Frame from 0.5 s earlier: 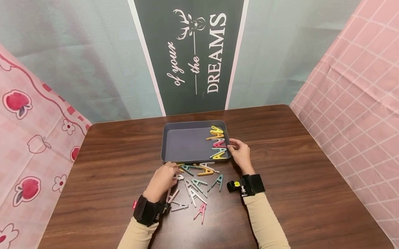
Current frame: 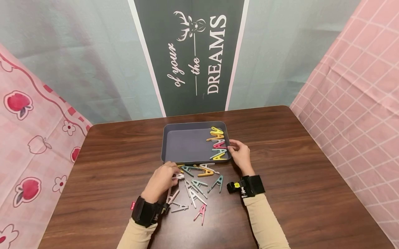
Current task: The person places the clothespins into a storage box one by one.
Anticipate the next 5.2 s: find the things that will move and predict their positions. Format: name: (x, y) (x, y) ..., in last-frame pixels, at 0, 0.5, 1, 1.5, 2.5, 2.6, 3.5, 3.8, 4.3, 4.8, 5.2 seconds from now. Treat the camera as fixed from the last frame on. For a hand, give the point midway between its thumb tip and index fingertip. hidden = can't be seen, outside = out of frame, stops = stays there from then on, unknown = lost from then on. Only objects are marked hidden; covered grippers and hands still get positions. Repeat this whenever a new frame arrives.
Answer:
white clothespin: (178, 177) (179, 174) (178, 162) (179, 157) (179, 158) stops
left hand: (180, 178) (183, 176) (181, 165) (182, 159) (183, 160) (183, 161) (182, 158) (181, 158) (189, 163) (189, 169) (192, 179)

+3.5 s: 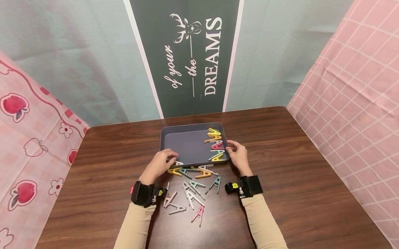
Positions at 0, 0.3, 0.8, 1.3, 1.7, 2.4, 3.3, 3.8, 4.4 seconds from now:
left hand: (180, 159) (179, 159) (186, 164) (187, 170) (190, 180) (185, 187) (185, 188) (185, 191) (179, 183)

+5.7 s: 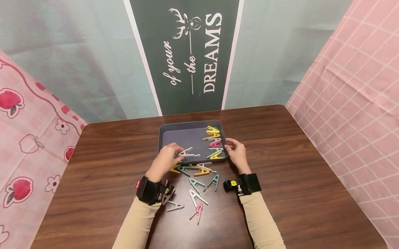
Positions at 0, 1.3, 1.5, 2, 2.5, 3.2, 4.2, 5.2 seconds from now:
pale pink clothespin: (168, 196) (168, 196) (168, 196) (168, 196) (168, 196) (168, 196) (167, 194) (170, 183)
left hand: (187, 156) (190, 160) (188, 160) (190, 159) (184, 159) (176, 170) (173, 193) (175, 184)

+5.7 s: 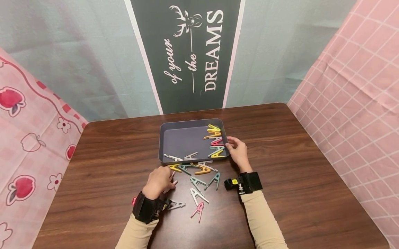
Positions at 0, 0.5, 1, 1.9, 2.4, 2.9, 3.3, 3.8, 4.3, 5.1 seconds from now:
pale pink clothespin: (171, 181) (174, 181) (179, 179) (187, 171) (194, 159) (201, 150) (204, 149) stops
left hand: (174, 187) (175, 187) (181, 186) (190, 175) (199, 162) (207, 152) (211, 150) (210, 151) (211, 153) (208, 150)

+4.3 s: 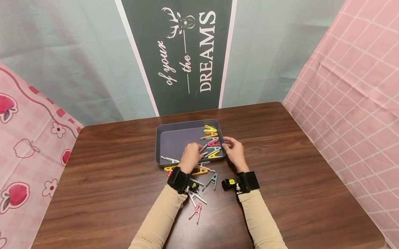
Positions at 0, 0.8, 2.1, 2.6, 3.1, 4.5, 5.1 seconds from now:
left hand: (208, 153) (205, 150) (187, 161) (176, 169) (175, 176) (170, 178) (170, 176)

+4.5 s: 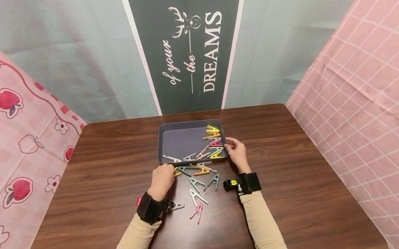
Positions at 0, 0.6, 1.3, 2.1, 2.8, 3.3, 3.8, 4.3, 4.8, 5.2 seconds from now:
yellow clothespin: (176, 172) (171, 170) (168, 158) (169, 148) (171, 153) stops
left hand: (172, 177) (172, 175) (170, 162) (171, 150) (171, 153) (171, 154) (172, 152) (176, 152) (179, 156) (182, 164)

